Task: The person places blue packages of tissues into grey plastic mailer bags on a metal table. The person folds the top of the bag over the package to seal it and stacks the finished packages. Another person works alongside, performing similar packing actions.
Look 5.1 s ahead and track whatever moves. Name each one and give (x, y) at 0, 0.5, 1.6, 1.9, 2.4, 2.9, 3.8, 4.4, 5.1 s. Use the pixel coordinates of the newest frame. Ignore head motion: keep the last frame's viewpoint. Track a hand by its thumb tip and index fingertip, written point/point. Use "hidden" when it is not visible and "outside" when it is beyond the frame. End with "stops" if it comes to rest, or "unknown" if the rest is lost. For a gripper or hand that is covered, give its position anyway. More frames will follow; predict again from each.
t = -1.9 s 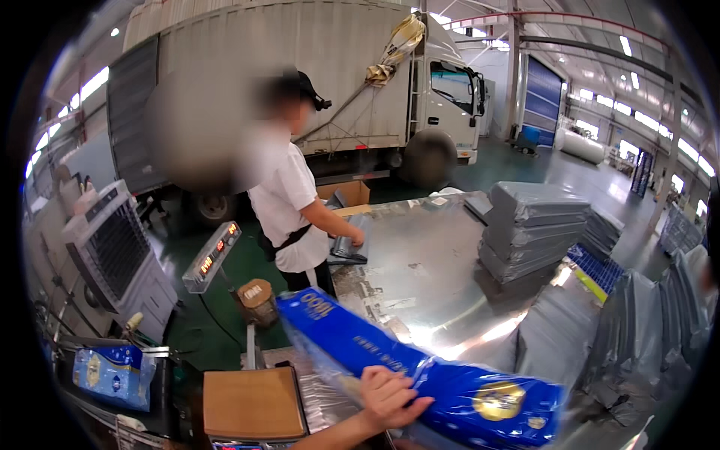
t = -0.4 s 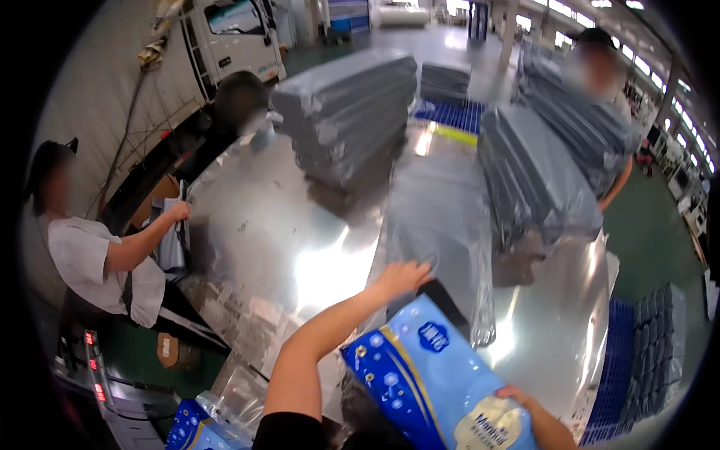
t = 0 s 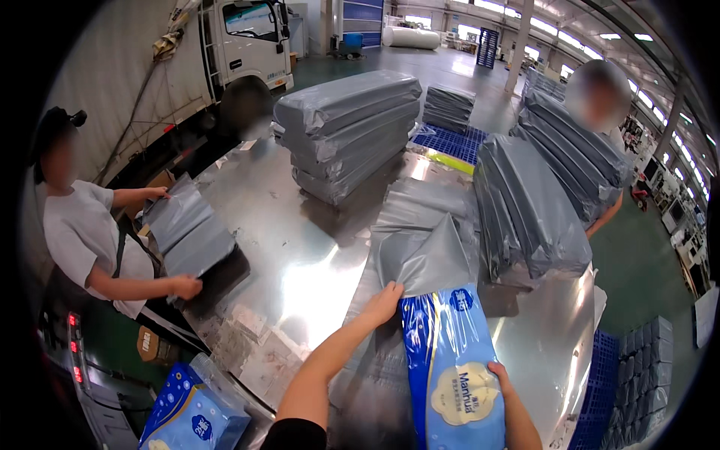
blue tissue pack: (453, 377) (438, 346) hidden hidden hidden hidden hidden hidden hidden
grey plastic mailer bag: (428, 242) (419, 235) (421, 328) (437, 332) (430, 323) (424, 335) (437, 340) (443, 349) (456, 336)
left hand: (395, 299)/(397, 292) (387, 279)/(389, 267) (358, 432)/(354, 424) (361, 418)/(362, 414) (364, 420)/(361, 420) (358, 418)/(350, 413) (346, 417)/(351, 418) (390, 423)/(398, 423) (352, 409)/(356, 407)
right hand: (489, 366)/(475, 363) (466, 289)/(473, 276) (440, 440)/(445, 429) (450, 434)/(457, 432) (406, 409)/(406, 402) (376, 416)/(377, 408) (357, 424)/(358, 421) outside (464, 431)/(466, 425)

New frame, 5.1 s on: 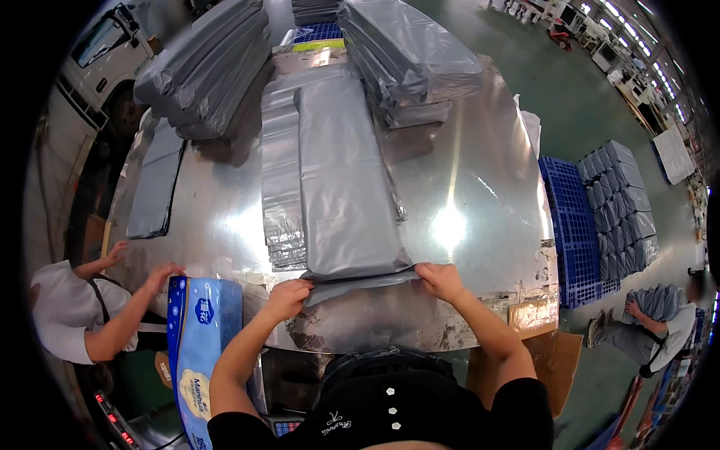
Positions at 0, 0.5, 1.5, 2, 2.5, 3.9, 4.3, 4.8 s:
grey plastic mailer bag: (347, 180) (344, 169) (424, 20) (413, 19) stops
blue tissue pack: hidden hidden (217, 406) (217, 406) (238, 399) (437, 262) (385, 277) (341, 222)
grey plastic mailer bag: hidden hidden (319, 164) (319, 164) (319, 164) (316, 152) (311, 144) (314, 105)
left hand: (305, 298)/(306, 294) (307, 234)/(309, 225) (423, 49)/(400, 39) (231, 290)/(223, 279) (191, 384)/(198, 398) (301, 218)/(304, 208) (284, 186)/(282, 182) (292, 153)/(284, 147)
right hand: (421, 277)/(419, 270) (395, 219)/(394, 213) (488, 47)/(485, 55) (376, 236)/(375, 242) (319, 388)/(312, 371) (487, 271)/(469, 245) (417, 251)/(401, 256) (376, 178)/(382, 167)

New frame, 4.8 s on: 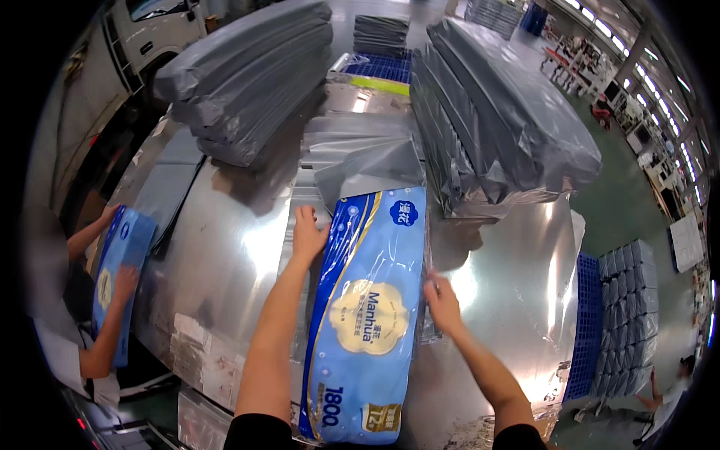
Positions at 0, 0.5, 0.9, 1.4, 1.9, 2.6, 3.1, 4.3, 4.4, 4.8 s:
blue tissue pack: (366, 315) (362, 335) (352, 447) hidden hidden hidden hidden hidden hidden hidden
grey plastic mailer bag: (366, 163) (374, 199) (367, 322) (377, 302) (376, 297) (378, 319) (379, 289) (379, 299) (379, 295) (378, 284)
left hand: (327, 223)/(319, 213) (325, 253)/(327, 248) (307, 444)/(308, 440) (330, 404)/(326, 397) (331, 413)/(332, 413) (337, 424)/(338, 414) (358, 397)/(376, 389) (352, 403)/(357, 385) (353, 404)/(358, 385) (330, 391)/(325, 380)
right hand: (424, 288)/(432, 272) (423, 262)/(419, 259) (406, 439)/(403, 429) (443, 411)/(452, 409) (362, 400)/(363, 391) (552, 449)/(553, 449) (392, 415)/(392, 410) (398, 424)/(396, 415) (400, 416)/(399, 410) (416, 383)/(422, 378)

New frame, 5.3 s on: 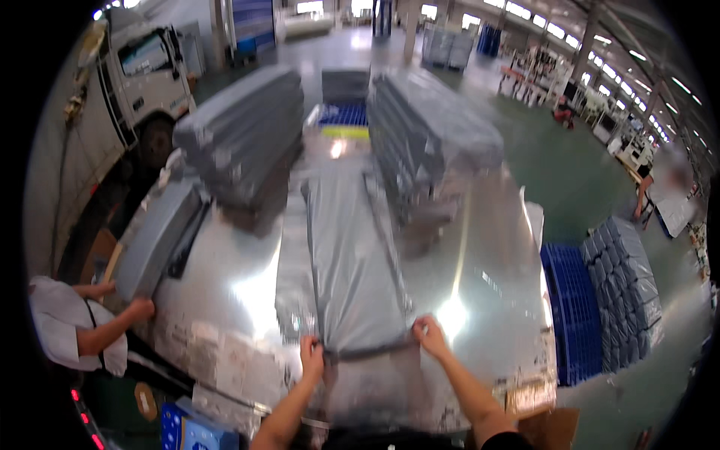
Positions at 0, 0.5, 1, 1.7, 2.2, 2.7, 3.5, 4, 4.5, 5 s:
grey plastic mailer bag: (354, 264) (354, 232) (452, 89) (463, 96) stops
blue tissue pack: (197, 433) (197, 433) (197, 433) outside (242, 433) (407, 248) (445, 345) (404, 355) (356, 310) (378, 327)
grey plastic mailer bag: hidden hidden (328, 248) (328, 248) (328, 248) (328, 248) (331, 228) (322, 220) (310, 202) (341, 224)
left hand: (319, 343)/(317, 341) (331, 304)/(314, 288) (454, 123)/(432, 113) outside (228, 406)/(215, 416) (336, 299)/(358, 297) (308, 278)/(314, 272) (299, 288)/(299, 283) (295, 259)/(290, 255) (317, 307)/(313, 308)
right hand: (415, 326)/(415, 323) (420, 261)/(416, 231) (537, 105)/(520, 93) (369, 355)/(361, 349) outside/(309, 430) (413, 361)/(500, 223) (482, 368)/(479, 319) (428, 335)/(409, 324) (377, 251)/(378, 243) (393, 283)/(391, 282)

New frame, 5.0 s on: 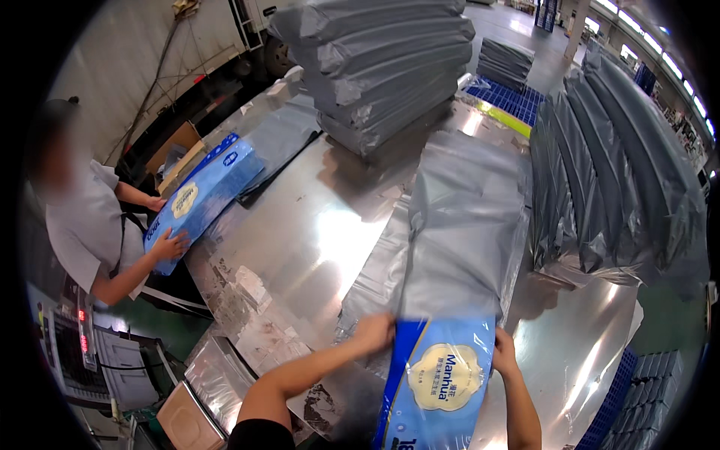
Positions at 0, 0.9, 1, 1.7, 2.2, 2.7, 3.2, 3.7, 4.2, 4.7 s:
blue tissue pack: (439, 371) (418, 395) (416, 405) hidden hidden hidden hidden hidden hidden hidden
grey plastic mailer bag: (464, 236) (436, 298) (431, 312) (463, 330) (458, 340) (438, 342) (437, 350) (441, 356) (444, 378) (443, 359)
left hand: (389, 324)/(385, 320) (377, 371)/(377, 367) (369, 380)/(371, 376) (368, 410)/(363, 409) (362, 421)/(355, 415) (338, 412)/(345, 410) (341, 411)/(344, 404) (337, 405)/(343, 406) (388, 427)/(403, 425) (391, 411)/(415, 405)
right hand: (485, 339)/(482, 335) (477, 361)/(476, 356) (471, 376)/(470, 373) (465, 427)/(469, 426) (409, 403)/(415, 394) (343, 417)/(345, 410) (344, 418)/(345, 410) (350, 433)/(352, 430) outside (391, 436)/(393, 426)

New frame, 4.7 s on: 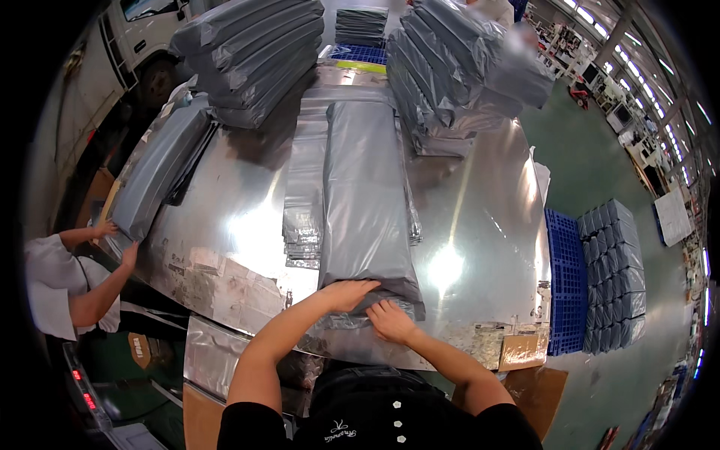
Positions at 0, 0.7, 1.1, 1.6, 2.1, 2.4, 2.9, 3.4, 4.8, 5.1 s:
grey plastic mailer bag: (367, 208) (364, 196) (371, 188) (373, 174) (478, 259) (514, 252) (518, 157) (512, 147) hidden hidden
left hand: (362, 298)/(377, 283) (323, 289)/(321, 285) (315, 282)/(315, 279) (318, 254)/(323, 248) (438, 353)/(435, 347) (464, 341)/(460, 335) (420, 295)/(416, 289) (358, 326)/(355, 326) (326, 401)/(323, 397) outside
right hand: (377, 323)/(373, 312) (392, 304)/(395, 279) (427, 295)/(426, 290) (408, 245)/(404, 243) (495, 364)/(501, 350) (456, 363)/(489, 351) (490, 210)/(510, 204) (410, 273)/(415, 273) (358, 331)/(366, 325) (350, 328)/(358, 324)

